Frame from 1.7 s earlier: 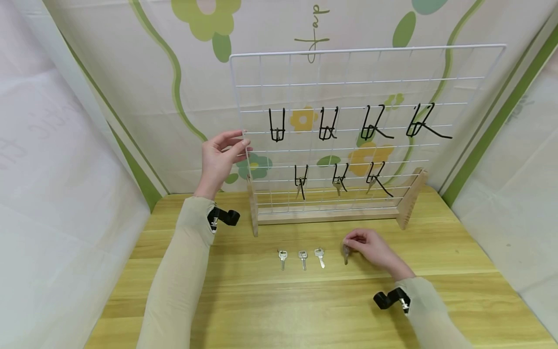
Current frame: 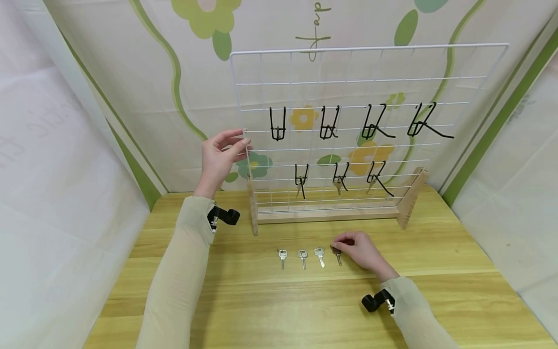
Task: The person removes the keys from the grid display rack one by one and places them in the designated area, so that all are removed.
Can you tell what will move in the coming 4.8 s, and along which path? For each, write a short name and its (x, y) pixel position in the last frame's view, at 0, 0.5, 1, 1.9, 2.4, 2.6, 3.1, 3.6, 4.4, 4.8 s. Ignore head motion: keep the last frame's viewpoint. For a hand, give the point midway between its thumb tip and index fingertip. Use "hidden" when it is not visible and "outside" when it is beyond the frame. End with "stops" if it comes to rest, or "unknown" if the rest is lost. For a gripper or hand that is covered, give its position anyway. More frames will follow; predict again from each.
right hand: (334, 246) (341, 233) (338, 219) (318, 209) (314, 200) (311, 193) (304, 183) (303, 182) (304, 183) (307, 188)

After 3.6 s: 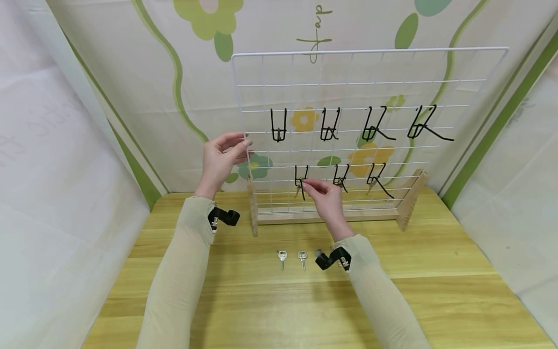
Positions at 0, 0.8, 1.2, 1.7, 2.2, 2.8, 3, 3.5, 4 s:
silver key: (299, 189) (302, 190) (304, 194) (306, 203) (304, 207) (309, 209) (313, 211) (338, 224) (357, 234)
right hand: (303, 183) (305, 184) (307, 189) (309, 196) (312, 201) (316, 203) (321, 205) (344, 217) (362, 227)

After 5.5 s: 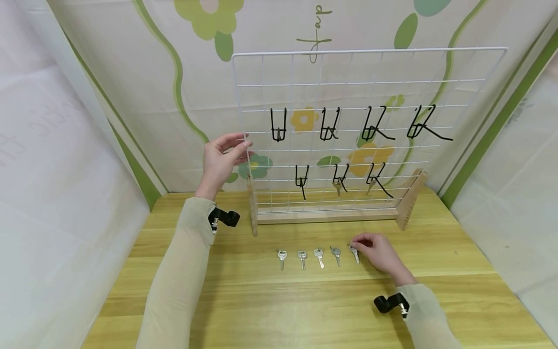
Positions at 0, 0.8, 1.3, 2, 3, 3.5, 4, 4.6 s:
right hand: (353, 245) (356, 244) (356, 242) (360, 222) (349, 192) (345, 185) stops

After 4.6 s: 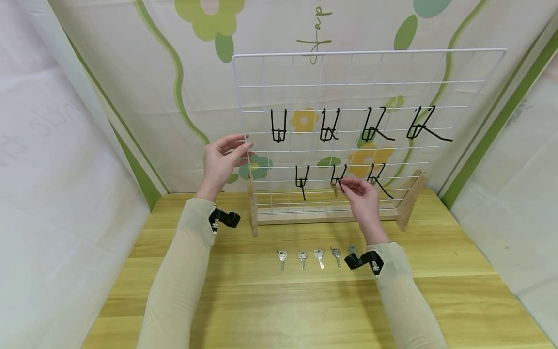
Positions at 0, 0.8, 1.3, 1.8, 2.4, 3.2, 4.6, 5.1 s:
silver key: (337, 189) (336, 190) (337, 196) (340, 201) (345, 203) (356, 216) (372, 247) (370, 250)
right hand: (343, 184) (341, 184) (344, 189) (347, 194) (351, 196) (362, 208) (375, 236) (373, 240)

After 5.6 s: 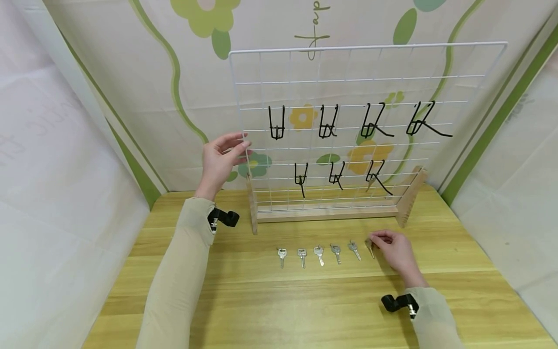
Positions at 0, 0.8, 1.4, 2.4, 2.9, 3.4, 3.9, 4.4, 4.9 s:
silver key: (370, 182) (370, 182) (370, 182) (370, 182) (370, 182) (373, 184) (379, 191) (384, 198) (392, 203)
right hand: (373, 237) (374, 237) (374, 237) (386, 188) (378, 179) (380, 178) (386, 184) (393, 191) (403, 195)

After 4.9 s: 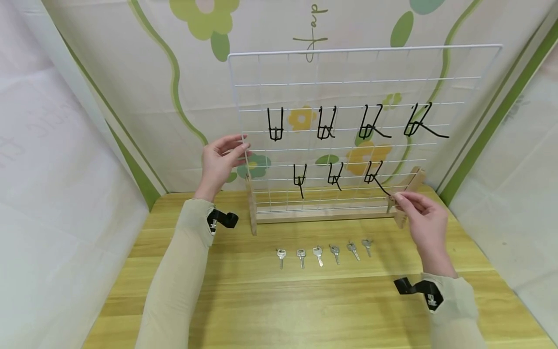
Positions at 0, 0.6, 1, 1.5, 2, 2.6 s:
silver key: (390, 204) (397, 218) (394, 232) (388, 245) (383, 244) (380, 244)
right hand: (401, 195) (406, 211) (401, 224) (393, 233) (387, 235) (384, 236)

